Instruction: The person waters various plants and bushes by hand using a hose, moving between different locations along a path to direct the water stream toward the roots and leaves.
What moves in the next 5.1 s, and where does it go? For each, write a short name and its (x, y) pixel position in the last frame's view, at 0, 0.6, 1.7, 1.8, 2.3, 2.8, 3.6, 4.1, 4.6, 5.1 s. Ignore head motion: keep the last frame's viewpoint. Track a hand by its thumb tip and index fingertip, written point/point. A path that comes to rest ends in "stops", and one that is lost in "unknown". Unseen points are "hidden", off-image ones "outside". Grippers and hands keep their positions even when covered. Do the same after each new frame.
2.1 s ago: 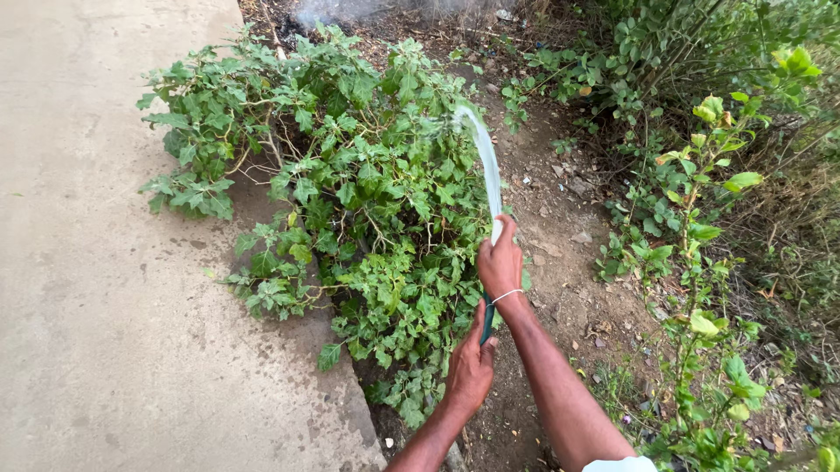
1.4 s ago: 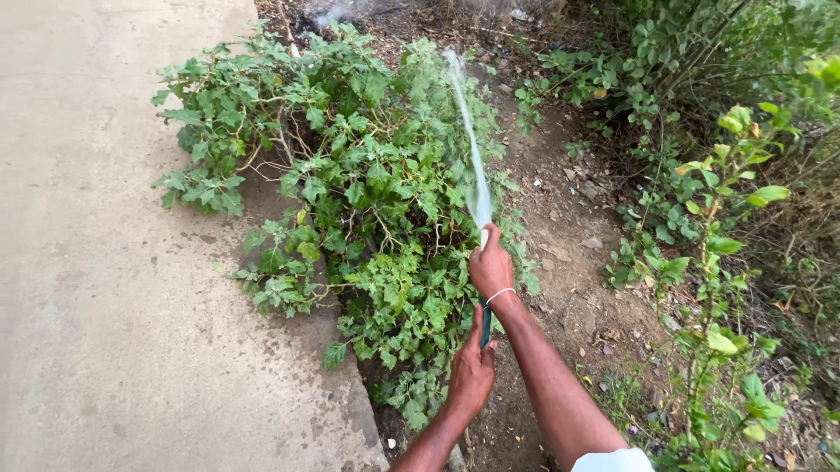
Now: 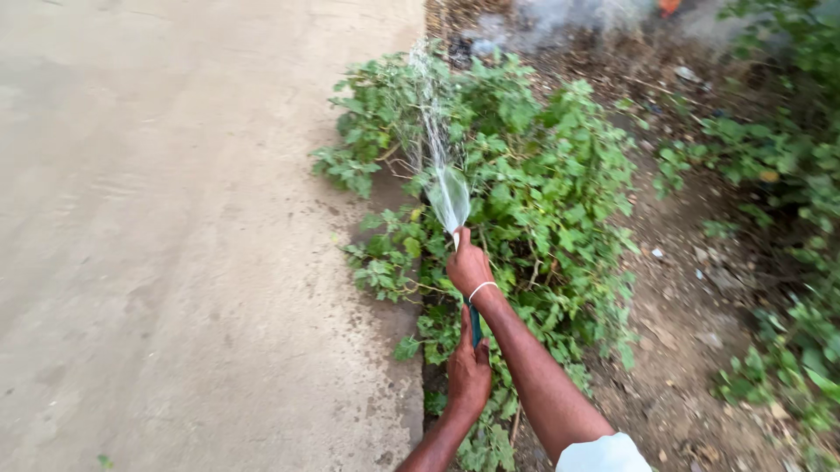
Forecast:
green garden hose with white tip: (475, 324) (500, 337) (528, 374) (526, 373) (523, 372) (522, 378) (529, 388) stops
left hand: (486, 338)/(460, 302) (508, 358)/(485, 315) (528, 400)/(517, 357) (529, 399)/(517, 355) (527, 398)/(513, 351) (527, 402)/(511, 360) (536, 410)/(519, 367) (537, 405)/(522, 360) (536, 406)/(520, 358) (531, 410)/(518, 365)
right hand: (457, 253)/(460, 230) (490, 263)/(499, 239) (538, 309)/(551, 288) (537, 303)/(552, 282) (528, 300)/(539, 277) (523, 312)/(534, 289) (529, 325)/(542, 305) (538, 314)/(552, 295) (534, 308)/(546, 286) (535, 311)/(550, 288)

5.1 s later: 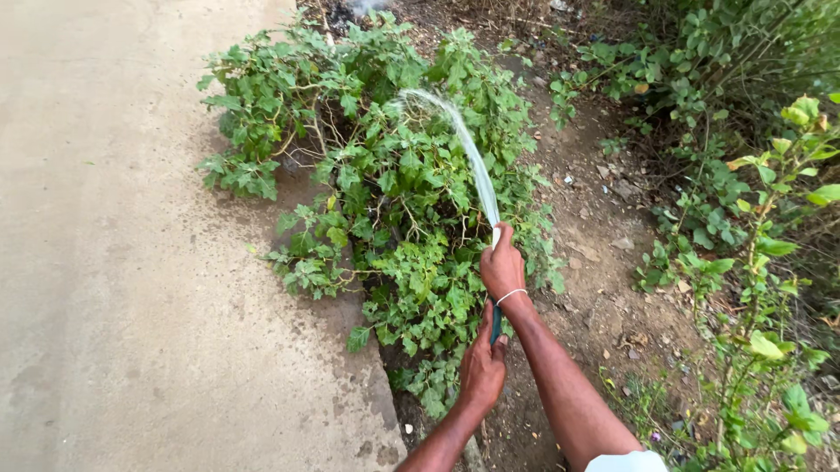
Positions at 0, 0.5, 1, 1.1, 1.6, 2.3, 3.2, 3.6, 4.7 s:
green garden hose with white tip: (496, 321) (490, 318) (491, 323) (489, 327) (500, 336) (502, 344) (485, 341) (476, 347) (498, 349)
left hand: (500, 342)/(483, 304) (497, 334)/(480, 296) (495, 342)/(480, 303) (494, 344)/(479, 305) (505, 352)/(488, 318) (505, 363)/(489, 329) (493, 358)/(473, 320) (482, 366)/(463, 331) (507, 367)/(484, 328)
right hand: (493, 250)/(503, 225) (489, 244)/(499, 220) (491, 249)/(498, 225) (488, 254)/(494, 231) (496, 273)/(507, 251) (501, 288)/(514, 270) (477, 268)/(487, 244) (466, 285)/(476, 262) (486, 270)/(500, 244)

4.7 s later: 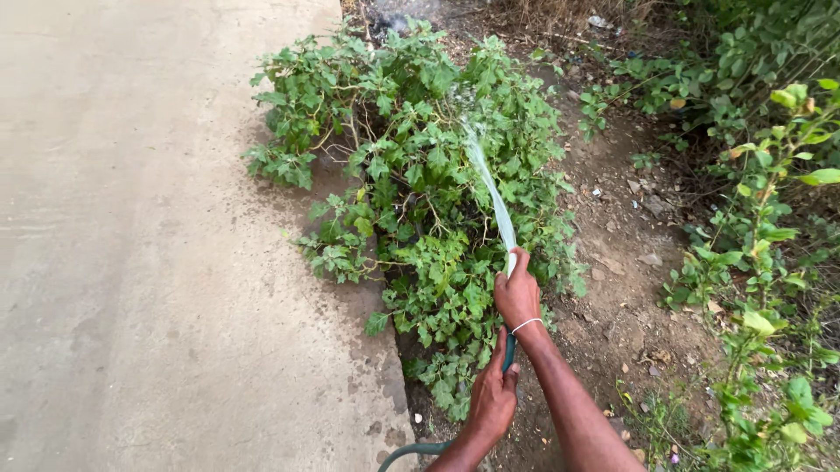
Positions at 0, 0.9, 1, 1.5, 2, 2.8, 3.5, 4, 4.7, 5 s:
green garden hose with white tip: (509, 350) (514, 377) (515, 376) (517, 374) (520, 369) (515, 368) (507, 376) (515, 408) outside (437, 439)
left hand: (517, 368)/(497, 328) (518, 400)/(503, 357) (522, 394)/(507, 349) (519, 395)/(505, 351) (519, 392)/(509, 349) (519, 390)/(506, 346) (508, 395)/(497, 353) (511, 430)/(505, 391) outside/(437, 470) (434, 462)/(427, 416)
right hand: (503, 272)/(519, 248) (513, 311)/(530, 293) (515, 306)/(532, 285) (521, 307)/(533, 286) (527, 300)/(542, 279) (520, 296)/(535, 273) (514, 304)/(526, 282) (526, 345)/(544, 331) (447, 429)/(466, 418) (441, 367)/(459, 346)

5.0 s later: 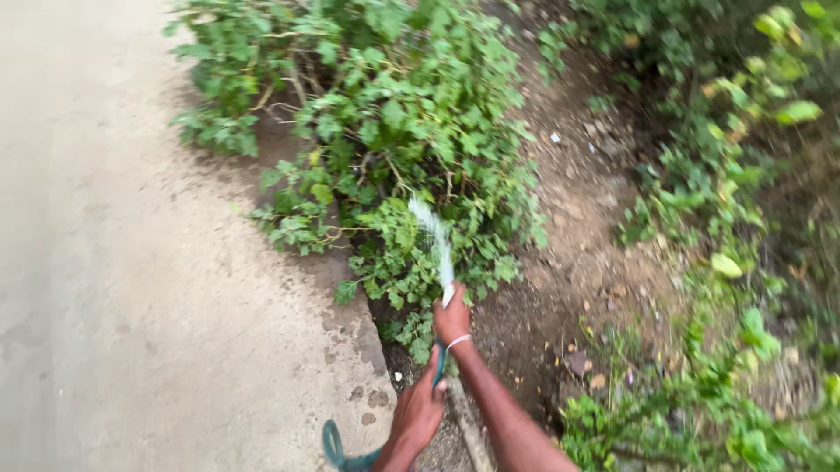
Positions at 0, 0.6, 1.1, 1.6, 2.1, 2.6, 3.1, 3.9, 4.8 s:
green garden hose with white tip: (440, 364) (490, 341) (484, 343) (485, 341) (485, 344) (486, 340) (486, 334) (474, 340) (458, 315)
left hand: (442, 384)/(432, 345) (487, 368)/(479, 323) (485, 368)/(470, 327) (486, 368)/(472, 329) (484, 368)/(474, 326) (483, 369)/(474, 322) (489, 360)/(475, 318) (482, 363)/(465, 323) (469, 333)/(448, 292)
right hand: (438, 300)/(454, 280) (493, 274)/(507, 251) (484, 280)/(496, 257) (484, 282)/(497, 260) (487, 284)/(500, 261) (493, 268)/(503, 245) (492, 261)/(504, 239) (473, 267)/(484, 243) (459, 228)/(473, 203)

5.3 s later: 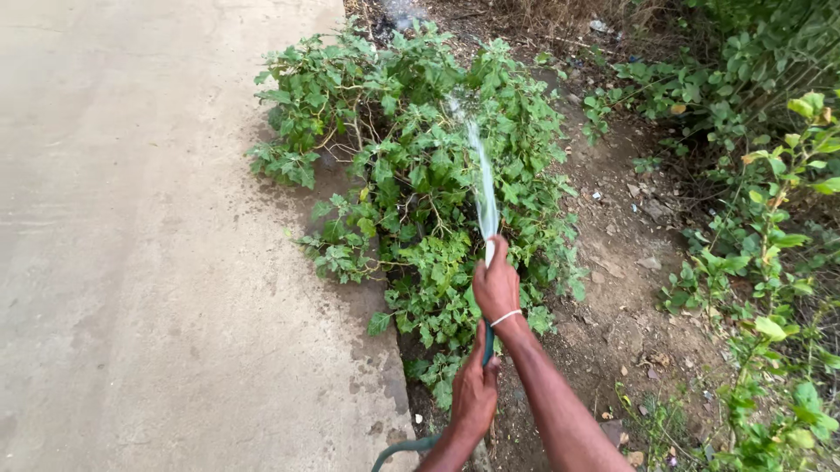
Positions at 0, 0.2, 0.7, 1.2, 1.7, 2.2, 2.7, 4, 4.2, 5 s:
green garden hose with white tip: (488, 342) (489, 328) (476, 320) (449, 309) (456, 292) (449, 317) (458, 319) (500, 346) (501, 341) (514, 353)
left hand: (495, 358)/(477, 324) (498, 343)/(479, 303) (486, 331)/(464, 296) (460, 321)/(433, 291) (466, 308)/(445, 273) (458, 333)/(433, 302) (468, 333)/(444, 298) (506, 365)/(488, 324) (506, 365)/(491, 321) (522, 375)/(503, 333)
right hand: (487, 264)/(496, 240) (489, 242)/(501, 218) (468, 237)/(477, 212) (432, 241)/(433, 218) (447, 209)/(456, 182) (431, 243)/(432, 215) (447, 244)/(450, 218) (497, 266)/(506, 241) (500, 260)/(507, 235) (512, 278)/(522, 251)

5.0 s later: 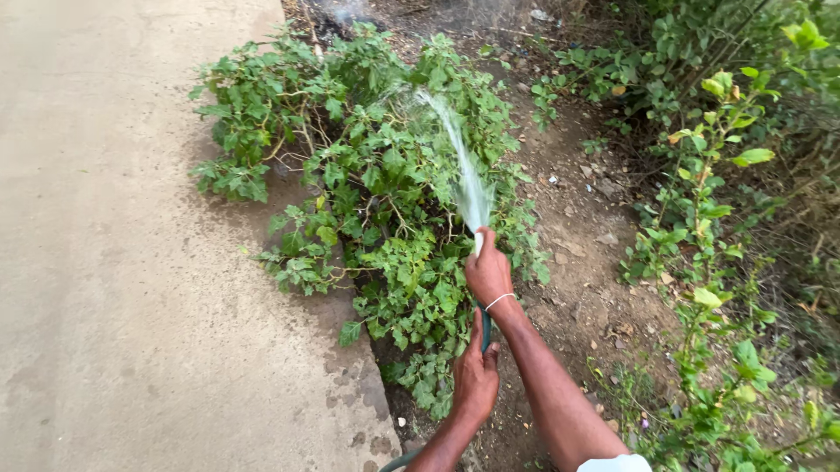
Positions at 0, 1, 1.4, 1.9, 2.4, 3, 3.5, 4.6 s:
green garden hose with white tip: (486, 330) (517, 338) (523, 354) (526, 350) (526, 379) (512, 408) (513, 401) (506, 412)
left hand: (494, 350)/(473, 311) (524, 360)/(508, 318) (529, 373)/(510, 333) (531, 375)/(514, 332) (531, 400)/(517, 362) (513, 432)/(508, 389) (504, 422)/(506, 384) (496, 441)/(496, 401)
right hand: (477, 256)/(485, 229) (519, 269)/(528, 244) (526, 289)/(535, 266) (530, 280)/(542, 259) (530, 321)/(545, 304) (522, 350)/(537, 340) (535, 350)/(553, 342) (524, 356)/(544, 346)

